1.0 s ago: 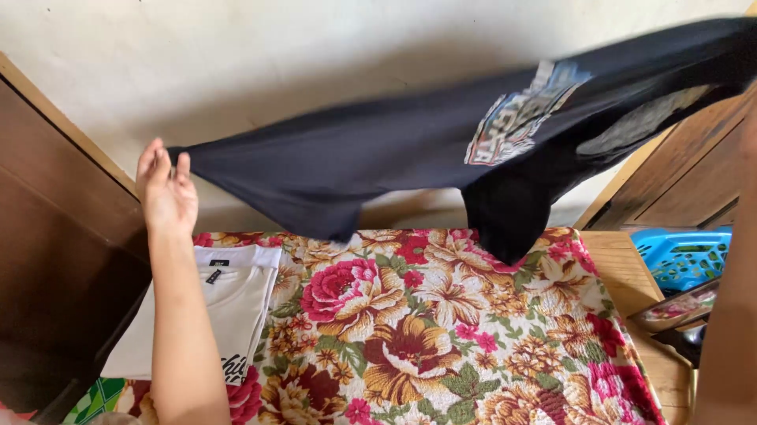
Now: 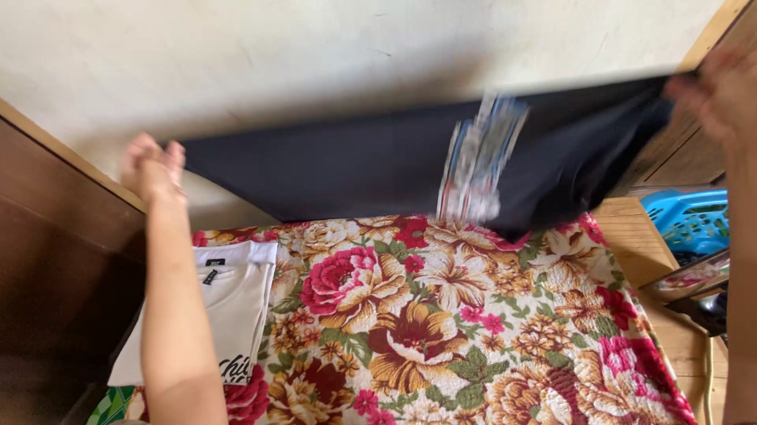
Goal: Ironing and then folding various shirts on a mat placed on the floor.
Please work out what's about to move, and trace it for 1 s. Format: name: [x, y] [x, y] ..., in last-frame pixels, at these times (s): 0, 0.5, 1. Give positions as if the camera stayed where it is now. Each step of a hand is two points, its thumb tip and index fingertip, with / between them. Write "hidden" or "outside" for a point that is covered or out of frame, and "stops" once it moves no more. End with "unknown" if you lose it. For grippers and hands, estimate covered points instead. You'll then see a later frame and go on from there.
black printed T-shirt: [432, 162] [437, 249] [438, 297]
left hand: [159, 152]/[153, 148] [189, 315]/[195, 315] [214, 408]/[220, 397]

